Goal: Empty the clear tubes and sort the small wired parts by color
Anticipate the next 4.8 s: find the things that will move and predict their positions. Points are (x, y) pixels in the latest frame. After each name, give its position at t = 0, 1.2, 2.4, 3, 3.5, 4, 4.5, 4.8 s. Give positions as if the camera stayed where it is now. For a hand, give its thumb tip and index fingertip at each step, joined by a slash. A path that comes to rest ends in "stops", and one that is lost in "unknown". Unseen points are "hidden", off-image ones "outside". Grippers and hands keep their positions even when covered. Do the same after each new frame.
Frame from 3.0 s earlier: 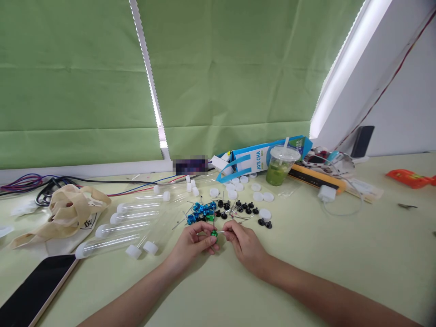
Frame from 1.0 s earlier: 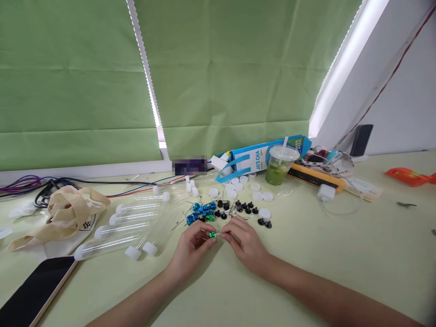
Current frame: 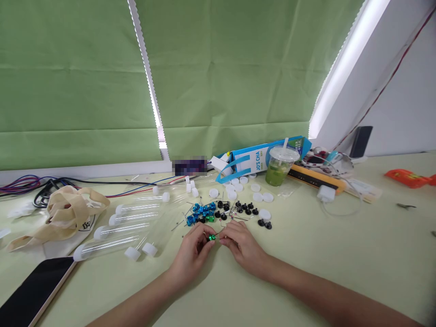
green wired part: (212, 238) (200, 225) (207, 228) (208, 230) (212, 231) (213, 231) stops
small black plastic cap: (223, 217) (223, 217) (223, 217) (225, 217) (226, 229) (223, 234) stops
left hand: (216, 239)/(216, 238) (206, 225)/(203, 223) (206, 226)/(204, 225) (207, 229)/(207, 228) (211, 229)/(214, 227) (209, 227)/(214, 225) (210, 229)/(214, 225) (212, 231)/(214, 228)
right hand: (223, 237)/(222, 245) (221, 238)/(223, 240) (228, 229)/(224, 220) (227, 230)/(223, 220) (228, 231)/(225, 229) (226, 238)/(219, 235) stops

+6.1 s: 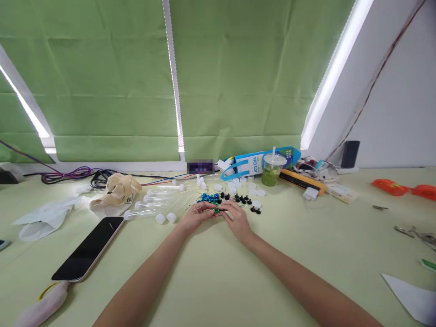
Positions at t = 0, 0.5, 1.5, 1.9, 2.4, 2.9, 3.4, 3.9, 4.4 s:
green wired part: (217, 210) (218, 212) (218, 216) stops
right hand: (222, 211)/(218, 210) (223, 214)/(219, 214) (218, 219)/(221, 218) stops

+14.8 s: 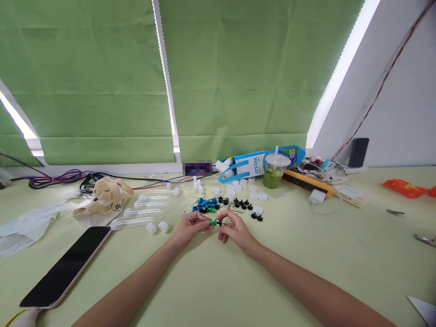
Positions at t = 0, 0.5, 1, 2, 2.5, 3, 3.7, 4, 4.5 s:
right hand: (221, 229)/(219, 220) (220, 223)/(218, 220) (218, 220)/(217, 220) (219, 221)/(217, 221) (220, 217)/(217, 221) (220, 217)/(217, 220) (219, 223)/(217, 219) (219, 221)/(216, 219) (220, 219)/(216, 219)

